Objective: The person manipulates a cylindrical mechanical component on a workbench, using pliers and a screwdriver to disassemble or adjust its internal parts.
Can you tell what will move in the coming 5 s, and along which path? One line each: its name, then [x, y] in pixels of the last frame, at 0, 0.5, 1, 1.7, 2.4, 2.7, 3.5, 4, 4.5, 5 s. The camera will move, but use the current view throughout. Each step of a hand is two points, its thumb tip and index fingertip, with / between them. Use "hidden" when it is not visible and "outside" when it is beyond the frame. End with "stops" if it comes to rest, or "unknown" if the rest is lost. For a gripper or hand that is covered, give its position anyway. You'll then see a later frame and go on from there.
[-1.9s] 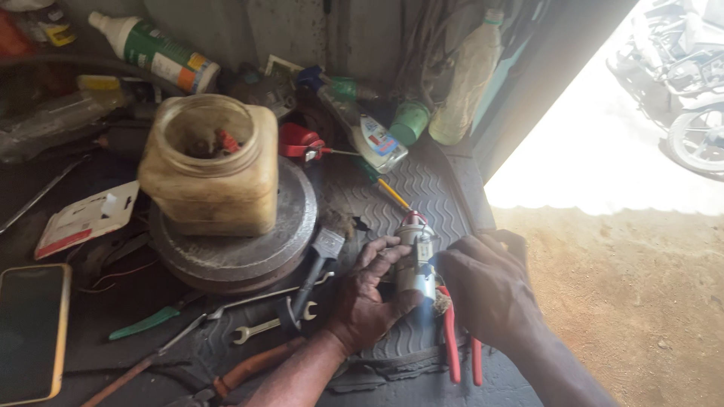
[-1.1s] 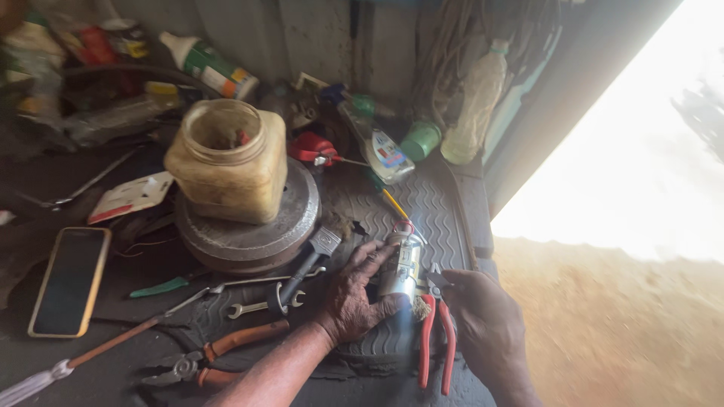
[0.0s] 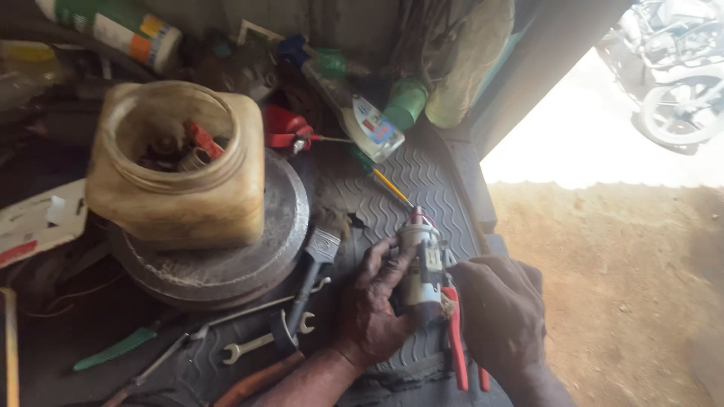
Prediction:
silver cylindrical ignition coil: [420, 265] [416, 267] [424, 280] [372, 283] [387, 254] [419, 283] [414, 285] [414, 281] stops
thin flat metal blade: [436, 276] [431, 271] [480, 344] [491, 365] [463, 370] [474, 360] [450, 268] [443, 260] stops
left hand: [441, 313]/[415, 242] [435, 314]/[411, 242] [413, 317]/[405, 236] [445, 238]/[422, 228] [388, 253]/[364, 238] [433, 292]/[404, 272] [416, 334]/[402, 266] [415, 330]/[404, 267] stops
right hand: [459, 283]/[454, 272] [456, 271]/[449, 263] [491, 346]/[493, 340] [503, 380]/[505, 374] [474, 379]/[472, 368] [482, 375]/[481, 356] [464, 277]/[463, 270] [445, 282]/[451, 261] stops

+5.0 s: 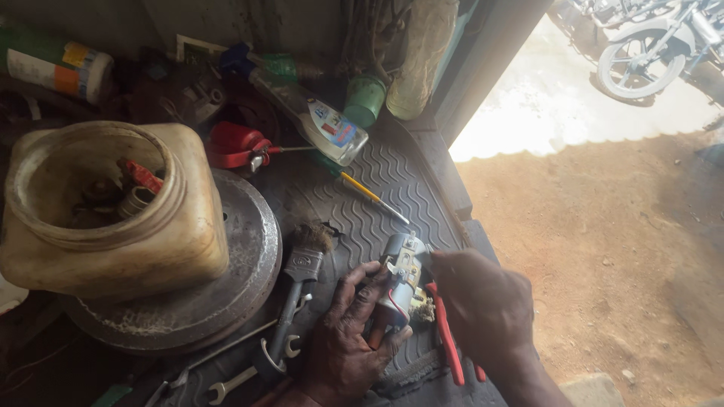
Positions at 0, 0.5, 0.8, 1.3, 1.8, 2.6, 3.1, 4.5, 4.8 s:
thin flat metal blade: [425, 260] [424, 268] [423, 269] [422, 273] [422, 274] [423, 269] [421, 269] [411, 264] [425, 251]
right hand: [432, 279]/[435, 261] [431, 278]/[433, 266] [437, 280]/[436, 270] [434, 284]/[434, 271] [433, 282]/[433, 271] [436, 284]/[436, 271] [430, 285]/[431, 271] [435, 270]/[430, 267] [440, 266]/[440, 261]

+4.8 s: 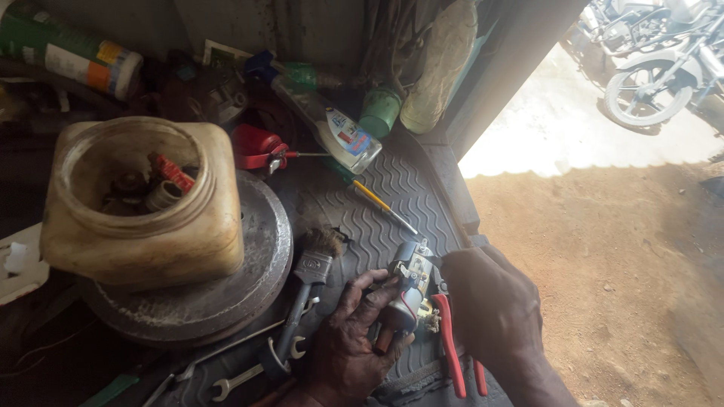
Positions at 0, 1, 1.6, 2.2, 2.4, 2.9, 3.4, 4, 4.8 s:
silver cylindrical ignition coil: [407, 289] [408, 289] [409, 288] [407, 291] [407, 294] [413, 301] [423, 303] [418, 300] [401, 301]
thin flat metal blade: [434, 261] [438, 267] [431, 259] [436, 268] [430, 261] [476, 330] [488, 349] [448, 262] [405, 255]
left hand: [409, 342]/[403, 284] [409, 343]/[404, 287] [407, 343]/[401, 284] [402, 351]/[401, 286] [406, 352]/[402, 287] [415, 347]/[405, 283] [425, 351]/[407, 284] [428, 350]/[402, 285] [409, 345]/[399, 276]
right hand: [448, 277]/[448, 273] [452, 272]/[449, 271] [445, 262]/[443, 265] [445, 273]/[443, 272] [449, 271]/[448, 268] [489, 330]/[464, 309] [501, 338]/[487, 335] [468, 276]/[461, 269] [436, 271]/[431, 264]

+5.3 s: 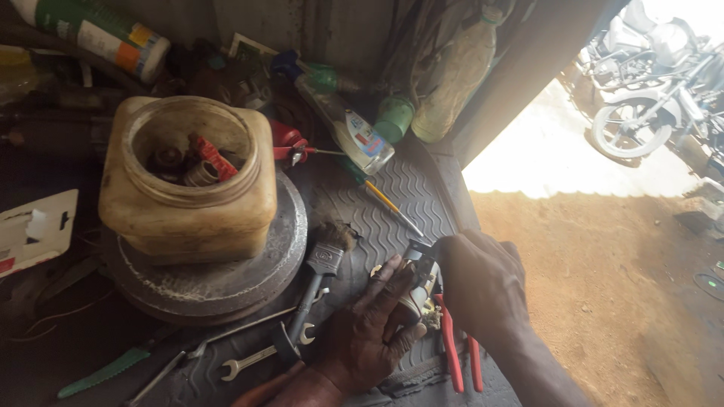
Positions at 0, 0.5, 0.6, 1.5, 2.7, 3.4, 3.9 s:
thin flat metal blade: [421, 249] [418, 254] [420, 246] [430, 249] [420, 254] [463, 325] [459, 281]
right hand: [447, 265]/[444, 260] [438, 267]/[440, 261] [439, 262]/[437, 254] [449, 265]/[446, 262] [444, 270]/[449, 262] [481, 334]/[468, 323] [473, 290]/[459, 283]

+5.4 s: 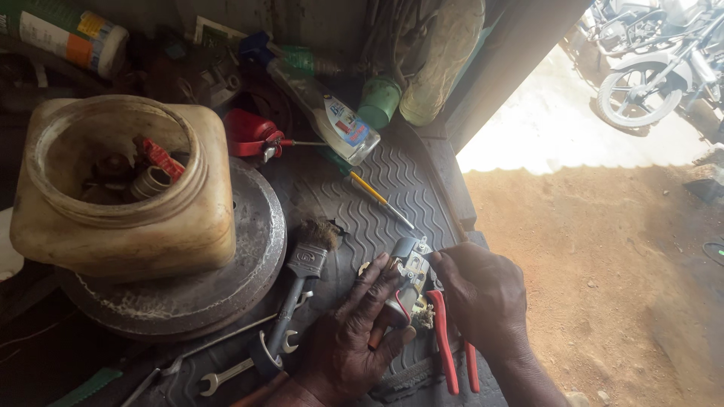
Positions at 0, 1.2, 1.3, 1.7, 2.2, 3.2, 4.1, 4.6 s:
thin flat metal blade: [431, 258] [431, 274] [432, 272] [430, 270] [428, 269] [428, 275] [423, 262] [428, 260]
right hand: [436, 257]/[442, 267] [435, 266]/[442, 276] [434, 267]/[444, 285] [433, 270]/[442, 285] [432, 270]/[444, 284] [435, 285]/[442, 288] [434, 275]/[438, 281] [439, 275]/[440, 276]

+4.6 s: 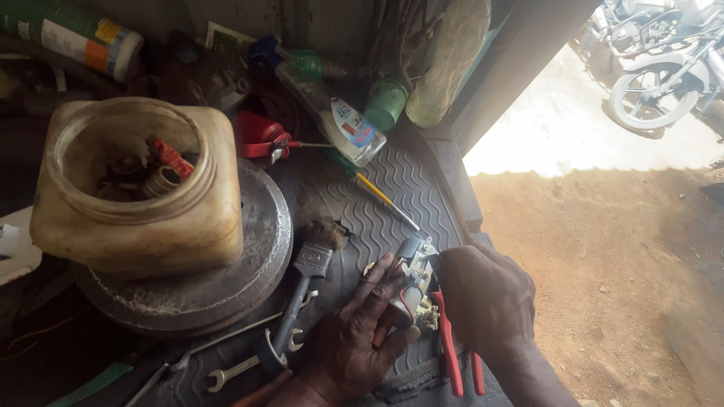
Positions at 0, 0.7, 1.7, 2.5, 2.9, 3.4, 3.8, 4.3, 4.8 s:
thin flat metal blade: [431, 259] [432, 267] [433, 262] [440, 265] [429, 256] [434, 269] [430, 282] [432, 270] [424, 276]

